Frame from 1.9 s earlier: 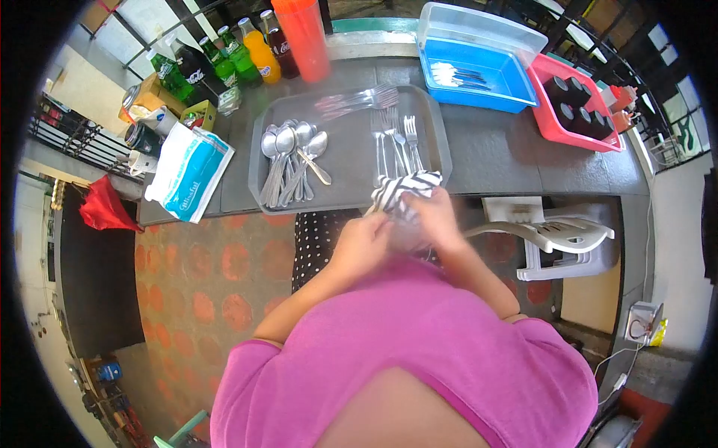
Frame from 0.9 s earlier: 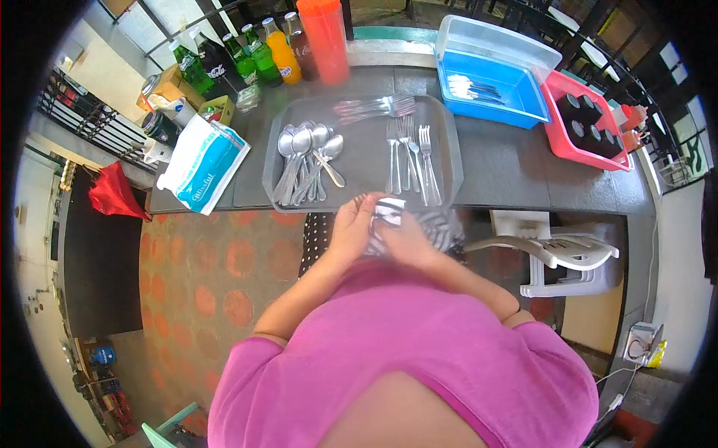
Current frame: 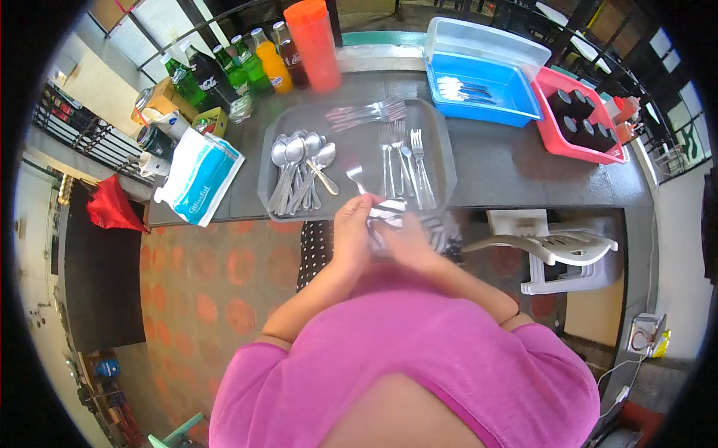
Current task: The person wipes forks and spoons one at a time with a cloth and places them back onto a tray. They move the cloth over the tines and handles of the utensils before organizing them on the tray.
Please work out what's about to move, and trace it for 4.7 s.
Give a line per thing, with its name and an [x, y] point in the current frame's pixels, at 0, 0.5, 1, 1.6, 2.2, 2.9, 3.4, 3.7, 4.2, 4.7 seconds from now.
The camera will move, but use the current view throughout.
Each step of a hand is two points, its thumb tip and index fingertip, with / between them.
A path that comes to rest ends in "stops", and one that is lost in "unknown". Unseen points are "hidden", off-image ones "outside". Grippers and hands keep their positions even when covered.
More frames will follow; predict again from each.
black and white striped cloth: [404, 222] [410, 231] [425, 231] [412, 226] [414, 231] [539, 302] [426, 225] [424, 217] [397, 234] [394, 240]
silver fork: [362, 190] [350, 127] [375, 110] hidden hidden hidden hidden hidden hidden hidden
silver fork: [386, 159] [386, 159] [386, 159] [386, 159] [386, 159] [386, 159] [379, 153] [380, 210] hidden hidden
left hand: [365, 193]/[380, 200] [346, 108]/[356, 115] [362, 109]/[362, 101] outside [392, 149]/[384, 145] [382, 157]/[376, 155] [374, 158]/[369, 157] [389, 194]/[391, 185] [377, 234]/[378, 234] [377, 235]/[380, 233]
right hand: [376, 219]/[372, 215] [390, 235]/[388, 232] [418, 228]/[419, 229] [412, 217]/[417, 211] [425, 224]/[426, 217] [680, 321]/[690, 296] [448, 195]/[428, 188] [443, 182]/[423, 175] [388, 201]/[389, 197] [390, 207]/[385, 209]

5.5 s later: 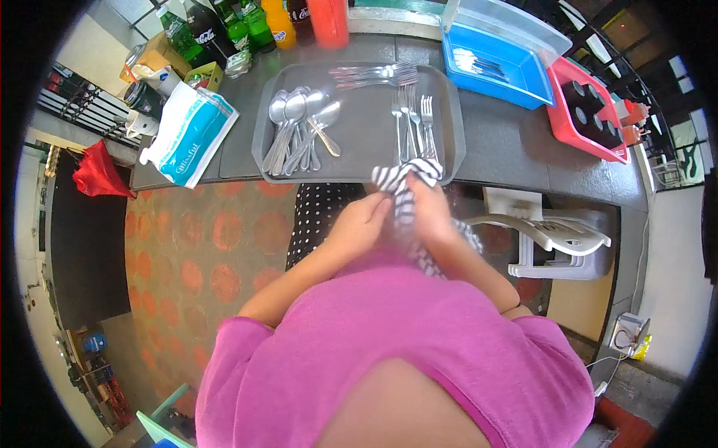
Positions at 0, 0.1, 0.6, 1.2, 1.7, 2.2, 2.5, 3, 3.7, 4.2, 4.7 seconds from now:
black and white striped cloth: [406, 196] [416, 198] [434, 190] [427, 196] [415, 201] [388, 197] [383, 213] [387, 198] [389, 198] [395, 201] [413, 199]
silver fork: hidden [412, 186] [428, 180] [423, 191] [409, 196] hidden hidden hidden [348, 140] [362, 80] [395, 62]
left hand: [386, 200]/[388, 199] [380, 219]/[377, 208] [353, 196]/[347, 191] [392, 223]/[392, 223] [367, 219]/[364, 215] [375, 163]/[379, 170] [325, 116]/[342, 123] [375, 161]/[386, 170] [340, 132]/[356, 127] [350, 114]/[364, 124] [371, 78]/[371, 68]
right hand: [411, 169]/[405, 169] [428, 161]/[419, 159] [453, 142]/[441, 138] [444, 156]/[429, 152] [428, 165]/[416, 162] [383, 173]/[376, 170] [378, 200]/[374, 197] [381, 182]/[382, 178] [379, 187]/[380, 195] [378, 199]/[380, 196] [398, 190]/[401, 197]

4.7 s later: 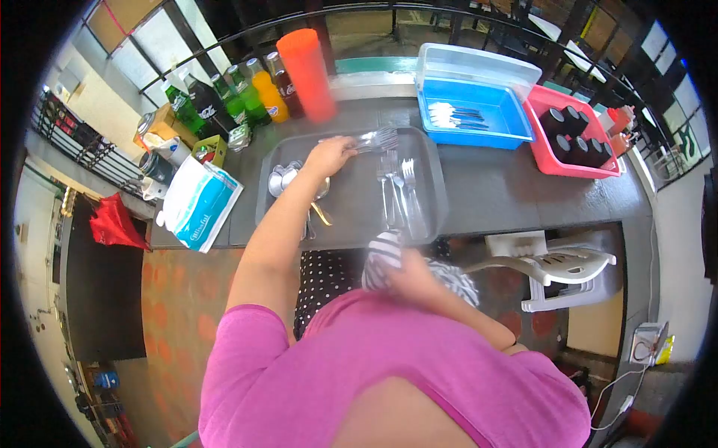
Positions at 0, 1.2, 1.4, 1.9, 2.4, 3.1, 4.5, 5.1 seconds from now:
black and white striped cloth: [393, 262] [436, 233] [437, 230] [398, 236] [404, 233] [427, 230] [384, 255] [391, 265]
silver fork: hidden [388, 184] [383, 193] hidden hidden [398, 237] [361, 209] [329, 145]
left hand: [353, 150]/[353, 140] [406, 203]/[394, 203] [387, 191]/[383, 191] [384, 237]/[385, 234] [388, 244]/[389, 246] [392, 246]/[397, 251] [339, 190]/[356, 186] [327, 142]/[335, 147]
right hand: [377, 257]/[383, 261] [462, 220]/[454, 211] [467, 215]/[455, 208] [397, 211]/[396, 201] [405, 209]/[405, 201] [450, 199]/[438, 196] [374, 242]/[373, 244] [370, 249]/[372, 251]

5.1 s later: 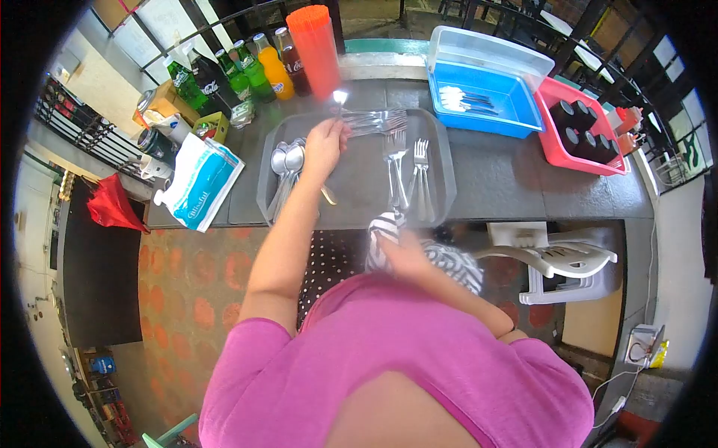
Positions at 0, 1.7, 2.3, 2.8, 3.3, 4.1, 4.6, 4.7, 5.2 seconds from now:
black and white striped cloth: [398, 246] [397, 235] [397, 236] [392, 233] [431, 228] [445, 211] [403, 209] [407, 208] [439, 198]
silver fork: [399, 171] [399, 171] [399, 171] [399, 171] [399, 171] [387, 168] [388, 183] [388, 187] [389, 208]
left hand: [335, 118]/[344, 123] outside/[268, 439] unknown
right hand: [377, 229]/[379, 231] [383, 216]/[384, 223] [382, 220]/[384, 226] [381, 221]/[378, 224] [446, 205]/[434, 200] [471, 188]/[450, 176] [404, 189]/[400, 181] [407, 185]/[404, 177] [453, 159]/[447, 162]

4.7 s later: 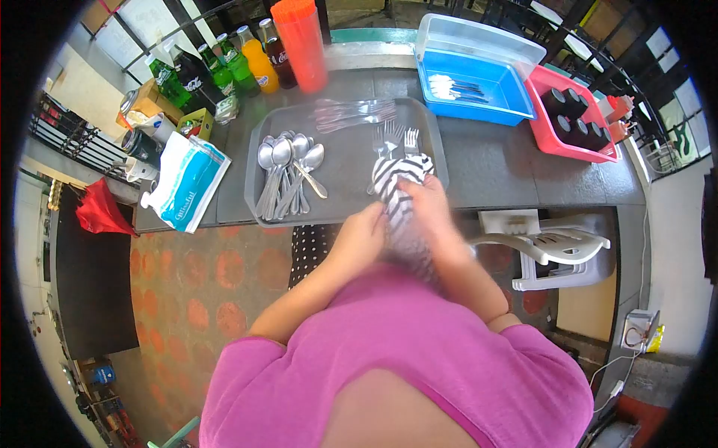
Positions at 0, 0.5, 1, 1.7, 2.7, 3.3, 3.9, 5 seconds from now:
black and white striped cloth: [401, 199] [433, 188] [406, 202] [409, 213] [415, 204] [406, 208] [408, 211] [413, 199]
silver fork: [379, 178] [381, 201] [387, 207] [388, 208] [384, 200] hidden hidden hidden
right hand: [399, 175]/[396, 168] [446, 148]/[440, 152] [400, 179]/[396, 176] [406, 187]/[400, 180] [413, 174]/[411, 166] [410, 189]/[404, 179] [408, 190]/[406, 181] [420, 166]/[418, 163]

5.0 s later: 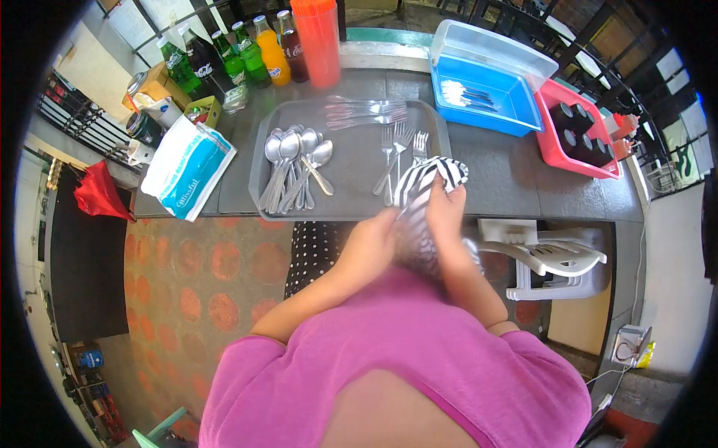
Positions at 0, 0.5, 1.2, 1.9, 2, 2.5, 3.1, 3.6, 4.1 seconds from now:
black and white striped cloth: [422, 202] [417, 203] [400, 204] [397, 224] [399, 224] [403, 235] [408, 232] [421, 231] [422, 229]
silver fork: hidden [397, 213] [364, 193] [351, 189] [349, 188] [339, 185] [367, 163] [365, 107] hidden
left hand: [395, 220]/[397, 215] [393, 219]/[394, 214] [362, 204]/[370, 206] [353, 175]/[360, 172] [358, 175]/[376, 182] [320, 143]/[347, 149] [365, 155]/[375, 165] [355, 99]/[354, 94] [383, 95]/[386, 99]
right hand: [431, 170]/[429, 166] [419, 175]/[424, 166] [401, 173]/[382, 175] [370, 200]/[364, 204] [363, 205]/[359, 211] [365, 229]/[365, 232] [379, 221]/[381, 227] [390, 219]/[392, 232] [396, 217]/[399, 227]

